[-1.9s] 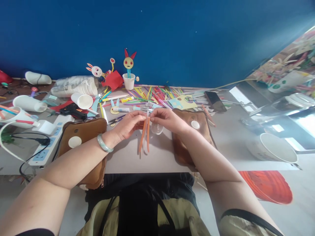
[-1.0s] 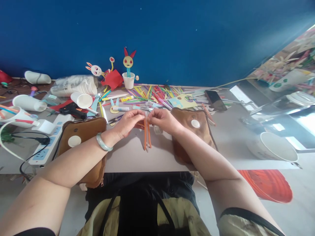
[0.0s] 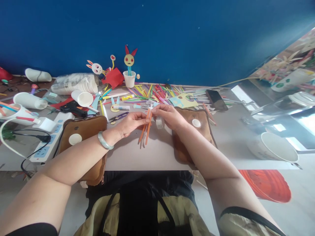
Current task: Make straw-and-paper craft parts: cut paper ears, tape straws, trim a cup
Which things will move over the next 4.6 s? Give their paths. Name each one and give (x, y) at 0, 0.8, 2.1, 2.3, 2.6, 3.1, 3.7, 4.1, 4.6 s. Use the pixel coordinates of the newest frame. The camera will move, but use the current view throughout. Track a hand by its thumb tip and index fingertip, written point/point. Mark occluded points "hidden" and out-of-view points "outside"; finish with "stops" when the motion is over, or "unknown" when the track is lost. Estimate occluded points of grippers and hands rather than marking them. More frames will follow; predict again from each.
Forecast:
orange straw bundle: (146, 128) (143, 127) (141, 131) (139, 130) (137, 127) (139, 127) (142, 132) (141, 129) (142, 126)
clear tape roll: (159, 123) (157, 124) (156, 124) (154, 124) (151, 117) (153, 115) (154, 115) (152, 110) (147, 111)
left hand: (152, 120)/(148, 121) (149, 113)/(148, 115) (152, 118)/(149, 120) (151, 116)/(148, 118) (148, 110)/(145, 114) (146, 112)/(146, 113) (150, 114)/(148, 116) (147, 112)/(145, 113) (145, 110)/(143, 112)
right hand: (151, 111)/(153, 113) (149, 114)/(150, 114) (147, 112)/(152, 116) (149, 111)/(150, 114) (142, 125)/(148, 107) (151, 117)/(148, 110) (148, 115)/(147, 111) (146, 114)/(149, 110) (142, 121)/(148, 126)

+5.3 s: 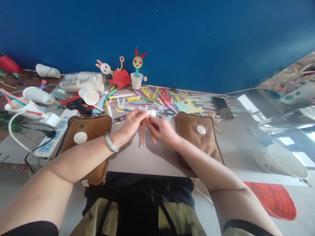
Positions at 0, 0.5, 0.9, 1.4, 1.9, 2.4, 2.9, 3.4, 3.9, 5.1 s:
orange straw bundle: (147, 130) (144, 129) (138, 128) (136, 128) (136, 128) (134, 127) (135, 129) (134, 128) (136, 130) (135, 132)
clear tape roll: (152, 113) (153, 114) (151, 115) (148, 118) (150, 121) (148, 121) (149, 123) (149, 124) (151, 130) (158, 127)
black-handled scissors: hidden hidden (161, 117) (161, 117) (165, 114) (174, 114) (171, 115) (169, 118) (167, 121) (165, 117)
left hand: (151, 111)/(148, 116) (150, 110)/(147, 116) (147, 109)/(145, 114) (148, 110)/(145, 113) (149, 112)/(145, 113) (147, 111)/(144, 111) (149, 114)/(145, 114) (151, 115)/(146, 114) (154, 120)/(149, 119) (152, 121)/(148, 119)
right hand: (148, 125)/(153, 130) (146, 125)/(152, 130) (166, 113)/(167, 113) (166, 114)/(167, 114) (178, 109)/(175, 105) (174, 114)/(171, 107) (173, 118)/(168, 111) (175, 122)/(174, 119) (174, 124)/(176, 125) (168, 117)/(169, 115)

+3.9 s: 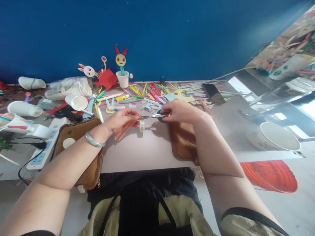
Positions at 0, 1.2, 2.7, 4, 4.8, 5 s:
orange straw bundle: (126, 128) (126, 131) (128, 117) (134, 131) (137, 131) (137, 131)
clear tape roll: (142, 127) (148, 122) (143, 116) (145, 105) (148, 114) (148, 115)
left hand: (142, 116)/(137, 115) (141, 117)/(137, 116) (132, 103)/(129, 104) (140, 115)/(136, 111) (139, 115)/(138, 116) (137, 115)/(139, 117)
right hand: (164, 117)/(165, 117) (159, 111)/(159, 109) (142, 122)/(145, 122) (145, 112)/(147, 110) (140, 119)/(143, 117) (140, 119)/(144, 118)

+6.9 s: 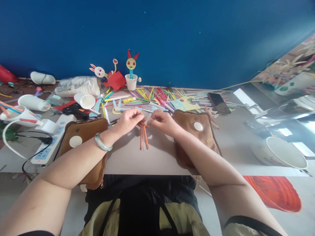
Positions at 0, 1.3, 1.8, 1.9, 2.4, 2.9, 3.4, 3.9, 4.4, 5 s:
orange straw bundle: (143, 136) (125, 142) stops
clear tape roll: (149, 121) (143, 122) (145, 121) (144, 121) (148, 122) (148, 120) (150, 117) (151, 116) (156, 116) hidden
left hand: (145, 115)/(143, 119) (141, 118)/(138, 119) (141, 120)/(142, 123) (142, 120)/(142, 123) (143, 119)/(149, 116) (143, 121)/(152, 113) (143, 121)/(151, 113) (143, 121)/(152, 113) (144, 122)/(151, 116) (154, 135)/(158, 135)
right hand: (149, 121)/(154, 124) (142, 121)/(153, 126) (142, 122)/(152, 127) (143, 120)/(151, 127) (147, 116)/(150, 123) (149, 111)/(150, 117) (151, 109)/(152, 115) (152, 108)/(153, 115) (153, 117)/(157, 117) (150, 122)/(150, 117)

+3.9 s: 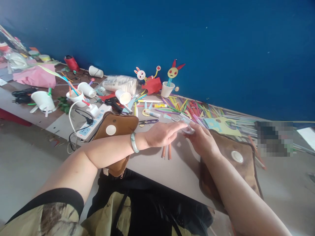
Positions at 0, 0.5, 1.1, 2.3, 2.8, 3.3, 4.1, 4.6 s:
clear tape roll: (188, 129) (192, 130) hidden (184, 143) (184, 143) (184, 143) (185, 138) hidden
left hand: (175, 131)/(188, 126) (177, 132)/(186, 129) (180, 148)/(184, 149) outside unknown
right hand: (189, 120)/(186, 127) (184, 129)/(188, 131) (177, 133)/(178, 127) outside outside outside/(121, 229) (186, 138)/(185, 134) (167, 140)/(173, 140)

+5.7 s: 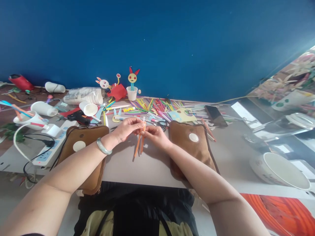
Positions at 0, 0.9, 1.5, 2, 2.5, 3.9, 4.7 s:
orange straw bundle: (140, 140) (147, 138) (145, 141) (144, 140) (142, 143) (140, 140) (138, 140)
left hand: (145, 124)/(143, 127) (144, 126)/(144, 127) (143, 126)/(142, 127) (139, 127)/(141, 129) (142, 126)/(143, 128) (144, 122)/(142, 124) (145, 124)/(140, 126)
right hand: (140, 132)/(141, 135) (143, 128)/(146, 131) (143, 129)/(145, 131) (141, 130)/(144, 133) (143, 129)/(145, 132) (141, 128)/(142, 133) (141, 129)/(142, 133)

